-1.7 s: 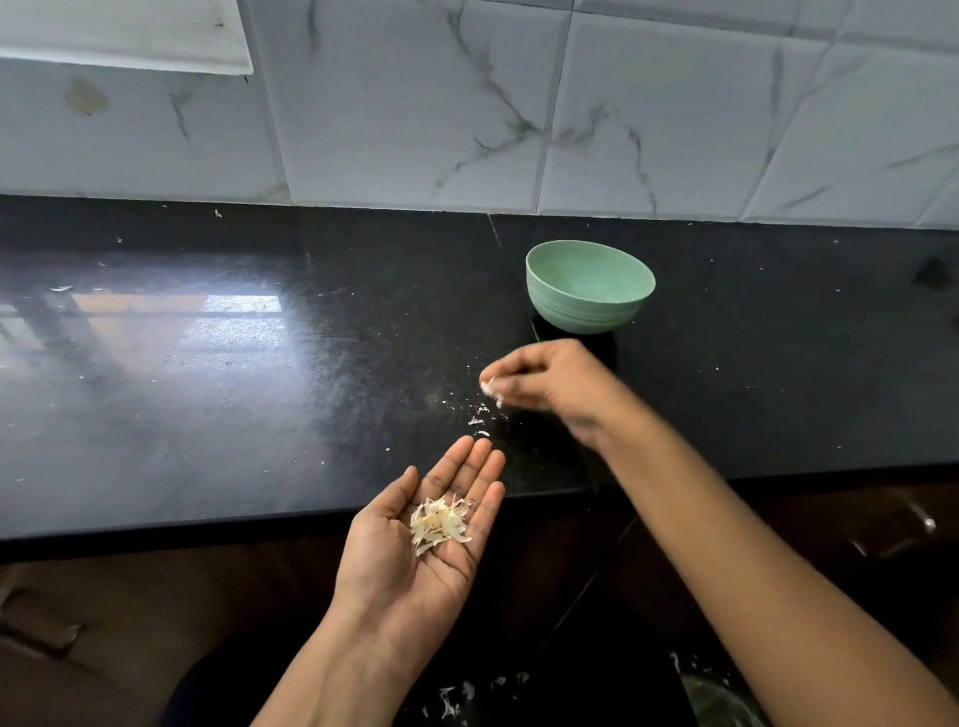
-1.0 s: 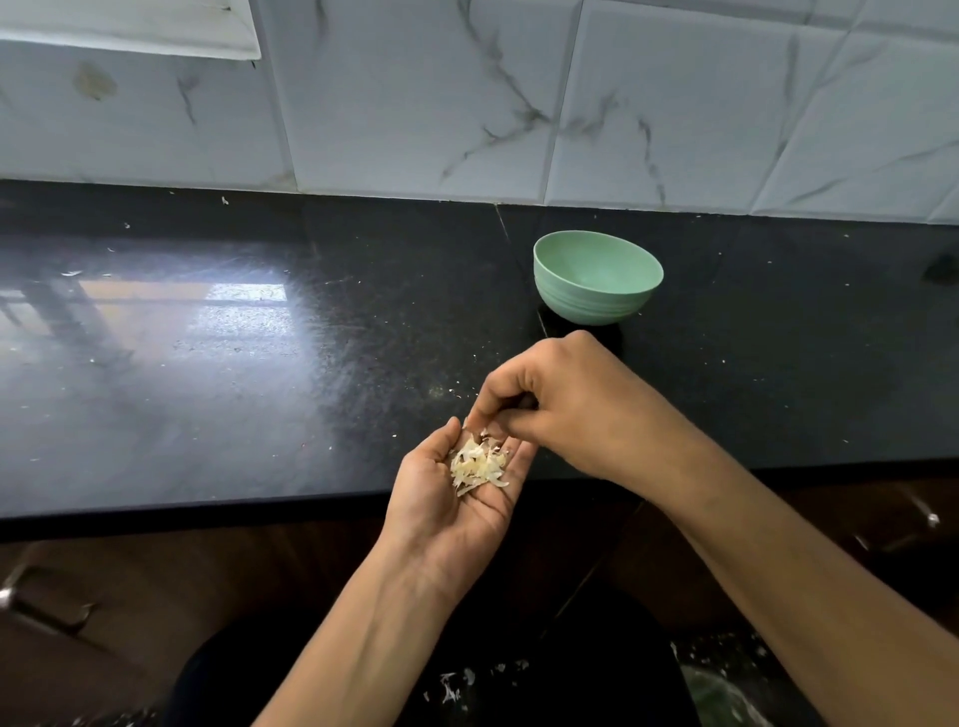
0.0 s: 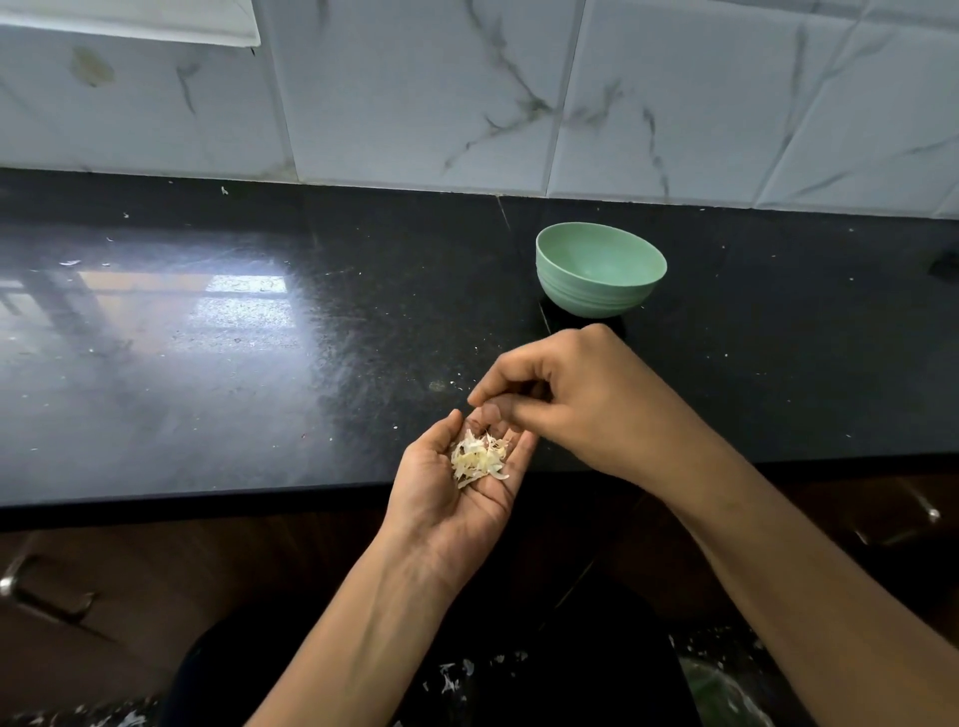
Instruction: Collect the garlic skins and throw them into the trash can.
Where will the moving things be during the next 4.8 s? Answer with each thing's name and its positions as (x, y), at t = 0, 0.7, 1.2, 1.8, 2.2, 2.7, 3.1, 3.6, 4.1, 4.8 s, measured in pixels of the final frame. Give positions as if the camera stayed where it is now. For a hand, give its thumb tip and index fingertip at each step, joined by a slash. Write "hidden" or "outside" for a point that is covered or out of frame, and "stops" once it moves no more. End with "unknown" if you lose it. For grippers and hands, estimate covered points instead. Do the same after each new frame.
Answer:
pile of white garlic skins: (478, 457) (497, 551) (482, 535) (485, 537) (471, 541) (453, 538) stops
left hand: (471, 405)/(510, 397) (506, 515)/(565, 516) (506, 510)/(538, 502) (501, 507)/(541, 505) (483, 508)/(516, 503) (461, 515)/(520, 514) unknown
right hand: (481, 409)/(465, 402) (515, 355)/(474, 350) (492, 514)/(466, 516) (512, 456)/(489, 459) (460, 502)/(461, 501) (452, 403)/(443, 365) (448, 543)/(412, 508) (487, 397)/(501, 348) (467, 513)/(425, 498) (440, 447)/(465, 366)

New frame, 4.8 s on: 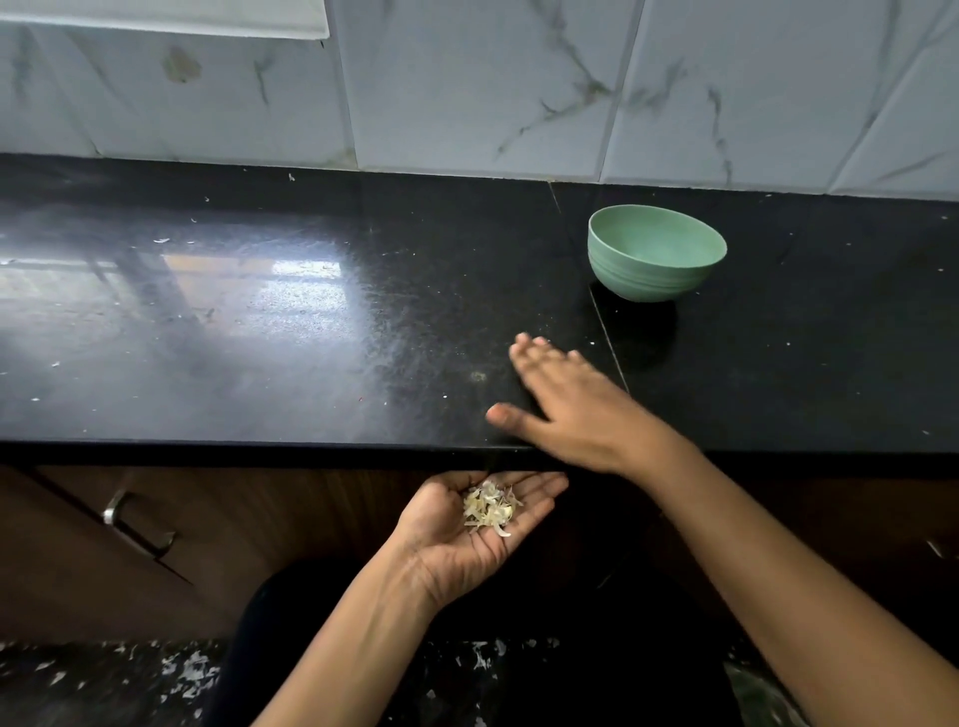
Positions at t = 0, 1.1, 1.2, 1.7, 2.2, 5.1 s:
pile of white garlic skins: (490, 507) (445, 510) (451, 509) (424, 529) outside hidden
left hand: (501, 475)/(555, 481) (458, 470)/(492, 461) (459, 474)/(497, 468) (443, 484)/(471, 482) (79, 678)/(127, 634) unknown
right hand: (488, 415)/(513, 343) (459, 492)/(415, 457) (476, 456)/(431, 436) (421, 491)/(397, 481) (142, 641)/(99, 628) unknown

